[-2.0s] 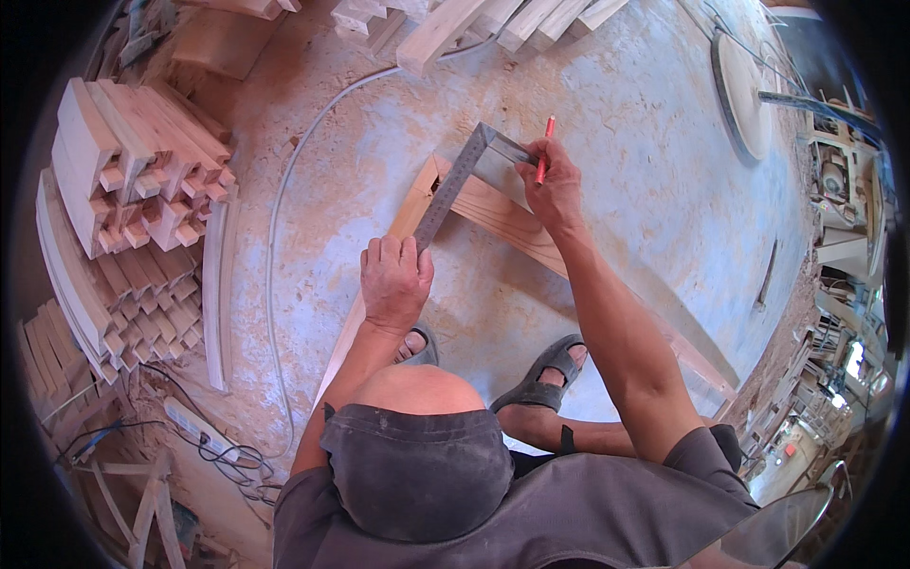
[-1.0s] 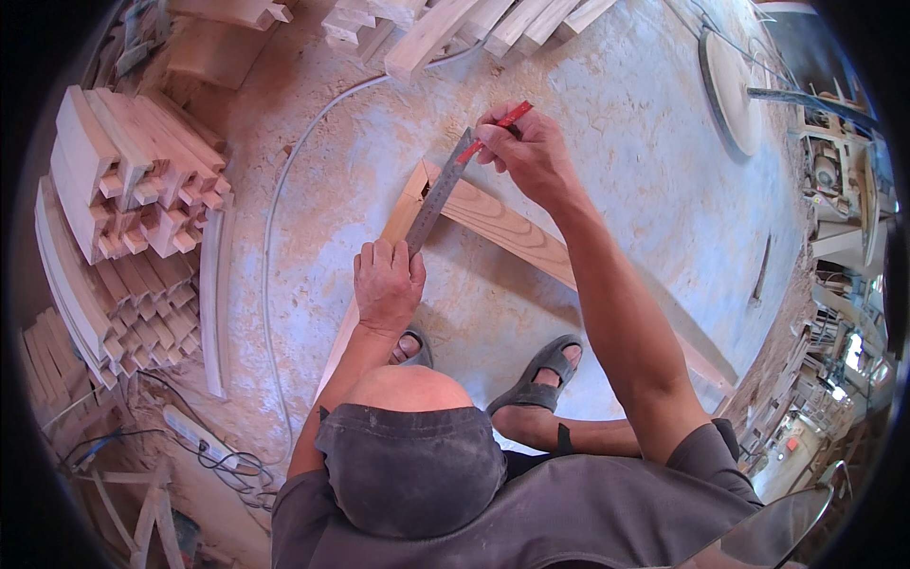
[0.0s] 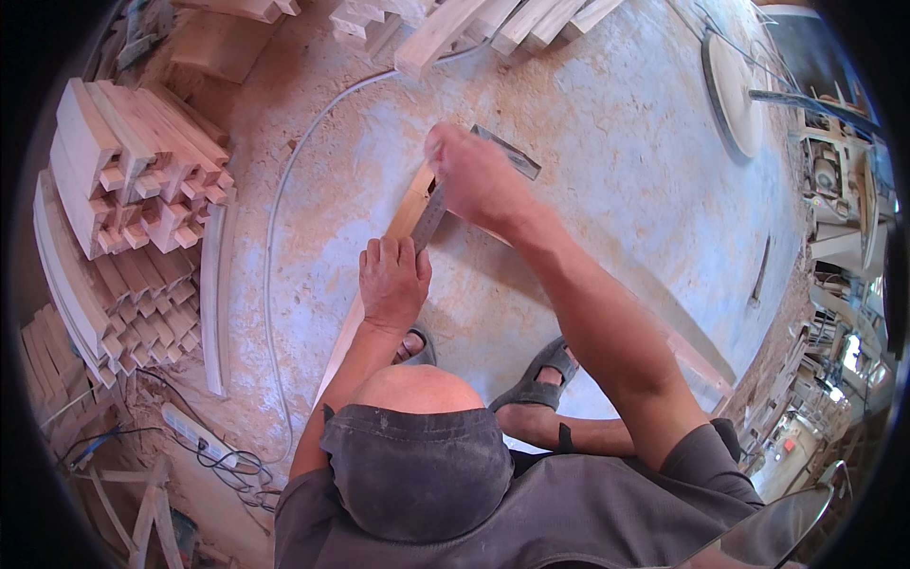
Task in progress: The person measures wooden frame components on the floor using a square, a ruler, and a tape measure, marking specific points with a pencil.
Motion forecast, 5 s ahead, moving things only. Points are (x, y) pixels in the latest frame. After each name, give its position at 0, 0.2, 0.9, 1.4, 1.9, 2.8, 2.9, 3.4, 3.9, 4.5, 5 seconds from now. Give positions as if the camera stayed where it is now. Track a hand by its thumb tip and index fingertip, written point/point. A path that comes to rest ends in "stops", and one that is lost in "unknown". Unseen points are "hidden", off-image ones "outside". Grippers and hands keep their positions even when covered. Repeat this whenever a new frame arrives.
metal try square: (434, 212) (460, 161) (452, 157) (441, 173) (452, 155) (293, 154) (282, 161) (116, 206) (181, 312) (436, 360) (396, 374)
red carpenter pencil: hidden hidden hidden (468, 115) (572, 189) (729, 363) (731, 372) (741, 374) (733, 458) hidden hidden
left hand: (422, 254)/(409, 247) (419, 257)/(407, 249) (418, 256)/(405, 246) (420, 253)/(409, 243) (417, 261)/(409, 241) (300, 277)/(312, 224) (291, 302)/(300, 242) (250, 442)/(205, 386) (285, 553)/(249, 512) outside/(507, 546) outside
right hand: (440, 166)/(434, 158) (414, 213)/(408, 204) (404, 214)/(402, 203) (465, 129)/(463, 124) (426, 225)/(422, 214) (710, 352)/(720, 350) (716, 367)/(726, 362) (727, 391)/(732, 380) (721, 483)/(729, 474) (619, 553)/(623, 541) outside

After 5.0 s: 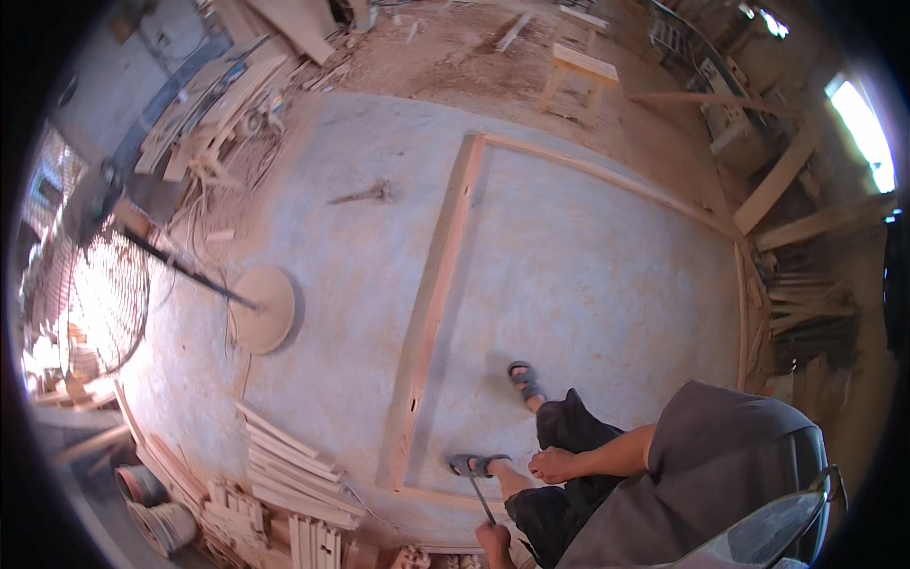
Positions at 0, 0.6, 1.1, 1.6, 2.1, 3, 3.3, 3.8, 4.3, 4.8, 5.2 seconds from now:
metal try square: (476, 486) (458, 420) (490, 409) (502, 252) (481, 187) (433, 116) (433, 116) (433, 116) (433, 116) hidden hidden
red carpenter pencil: hidden hidden hidden hidden hidden hidden hidden hidden hidden (466, 75) (517, 76)
left hand: (500, 524)/(499, 526) (511, 462)/(510, 467) (525, 422)/(518, 432) (535, 226)/(541, 234) (516, 144)/(522, 147) (505, 128)/(495, 144) (546, 128)/(540, 145) (599, 107)/(599, 121) (599, 110)/(601, 124) (625, 132)/(629, 144) (609, 107)/(612, 118)
right hand: (539, 476)/(538, 473) (632, 353)/(630, 358) (657, 322)/(655, 328) (654, 240)/(653, 246) (655, 165)/(653, 170) (618, 108)/(619, 112) (586, 96)/(584, 98) (531, 45)/(535, 48) (483, 49)/(487, 51) (470, 90)/(470, 90) (450, 124)/(448, 124)

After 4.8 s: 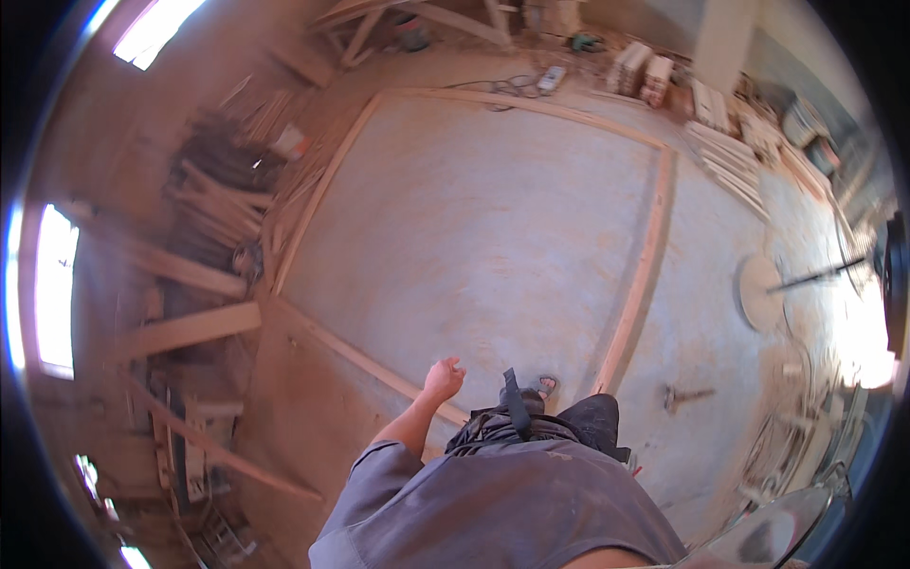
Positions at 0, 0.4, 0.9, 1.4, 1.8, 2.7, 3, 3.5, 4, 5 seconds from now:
red carpenter pencil: (636, 471) (639, 409) (616, 216) (564, 255) (346, 72) (312, 339) (225, 391) (278, 410) (235, 466) (201, 495)
left hand: (468, 371)/(461, 361) (482, 405)/(475, 396) (494, 465)/(484, 465) (507, 470)/(497, 470) (448, 443)/(441, 442) (381, 502)/(385, 506) (493, 504)/(499, 505) (346, 536)/(352, 539) (320, 559)/(327, 564) (264, 550)/(265, 551)
right hand: (637, 448)/(632, 452) (667, 392)/(666, 397) (617, 242)/(613, 233) (520, 339)/(430, 224) (266, 222)/(237, 174) (349, 335)/(351, 335) (257, 385)/(260, 385) (300, 398)/(303, 394) (259, 462)/(260, 459) (217, 490)/(218, 492)

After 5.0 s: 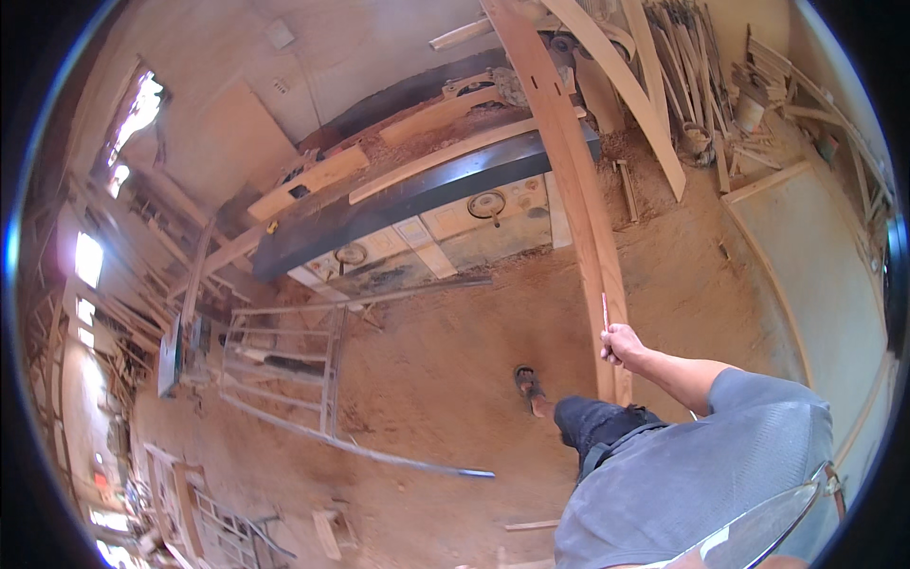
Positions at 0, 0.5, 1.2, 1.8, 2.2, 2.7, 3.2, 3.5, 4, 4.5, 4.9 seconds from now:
red carpenter pencil: (606, 319) (474, 163) (463, 163) (448, 149) (452, 152) hidden hidden hidden hidden hidden hidden
yellow tape measure: (273, 228) (273, 228) (273, 228) (310, 235) (355, 244) (459, 339) (562, 465) (544, 564) (697, 518) outside (808, 493)
left hand: (546, 513)/(540, 516) (427, 486)/(420, 490) (287, 252)/(276, 249) (310, 218)/(307, 209) (372, 251)/(385, 250) (462, 331)/(471, 336) (590, 321)/(591, 325) (660, 182)/(664, 193) (743, 398)/(741, 405) (796, 262)/(795, 265) (855, 347)/(855, 352)
right hand: (603, 334)/(603, 339) (479, 185)/(479, 193) (476, 178)/(487, 163) (453, 186)/(470, 167) (375, 275)/(395, 251) (447, 340)/(472, 325) (542, 463)/(553, 454) (516, 539)/(518, 538) (673, 510)/(669, 507) outside (751, 509)/(744, 511)

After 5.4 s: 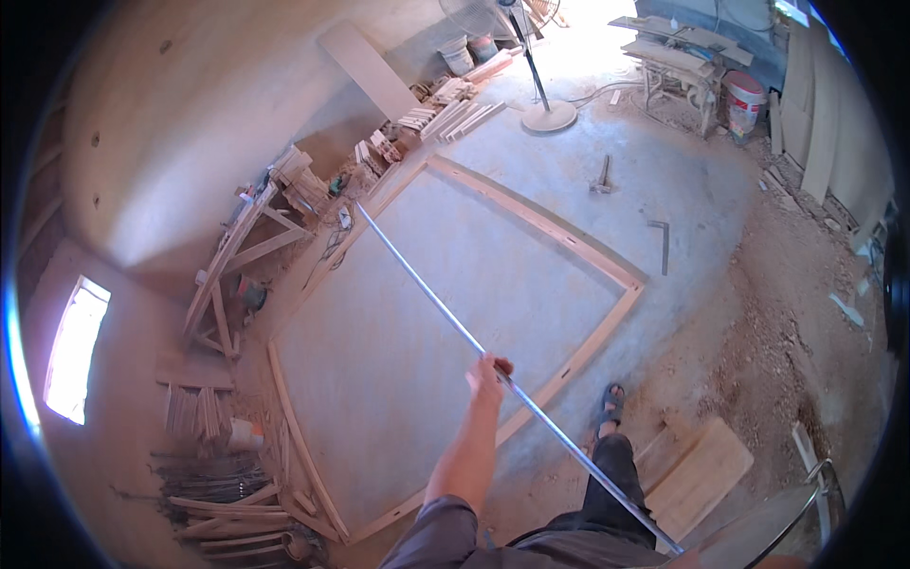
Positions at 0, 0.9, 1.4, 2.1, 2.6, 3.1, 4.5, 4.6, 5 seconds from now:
yellow tape measure: (678, 551) (578, 264) (584, 278) (609, 298) (601, 301) (639, 317) (641, 317) (641, 317) (615, 311)
left hand: (487, 354)/(497, 355) (528, 329)/(518, 312) (524, 315)/(508, 305) (533, 333)/(518, 322) (527, 340)/(514, 325) (516, 341)/(507, 322) (514, 341)/(505, 322) (516, 342)/(507, 323) (526, 347)/(510, 336)
right hand: (713, 557)/(707, 560) (570, 266)/(570, 269) (579, 277)/(579, 279) (606, 296)/(606, 299) (605, 303)/(603, 306) (639, 314)/(637, 317) (642, 315)/(640, 318) (642, 315)/(641, 319) (612, 309)/(613, 315)

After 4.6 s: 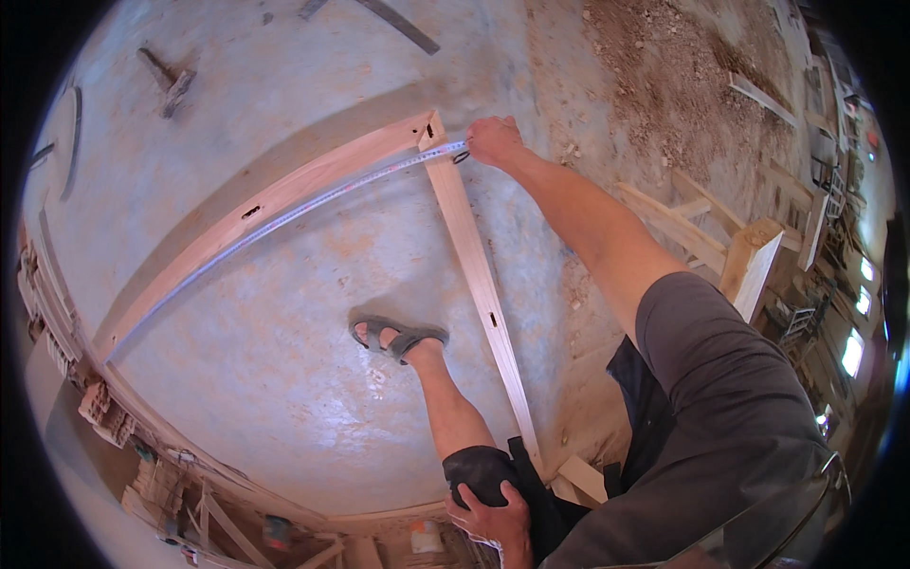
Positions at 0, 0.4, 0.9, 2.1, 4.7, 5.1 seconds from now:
yellow tape measure: (476, 144) (468, 222) (326, 504) outside (544, 477) (546, 468)
left hand: (504, 486)/(462, 487) (516, 474)/(474, 473) (444, 499)/(435, 480) outside (543, 480)/(544, 475) (544, 470)/(545, 466)
right hand: (476, 143)/(477, 145) (462, 227)/(469, 226) (298, 503)/(311, 494) outside (516, 541)/(513, 540) (517, 543)/(512, 540)

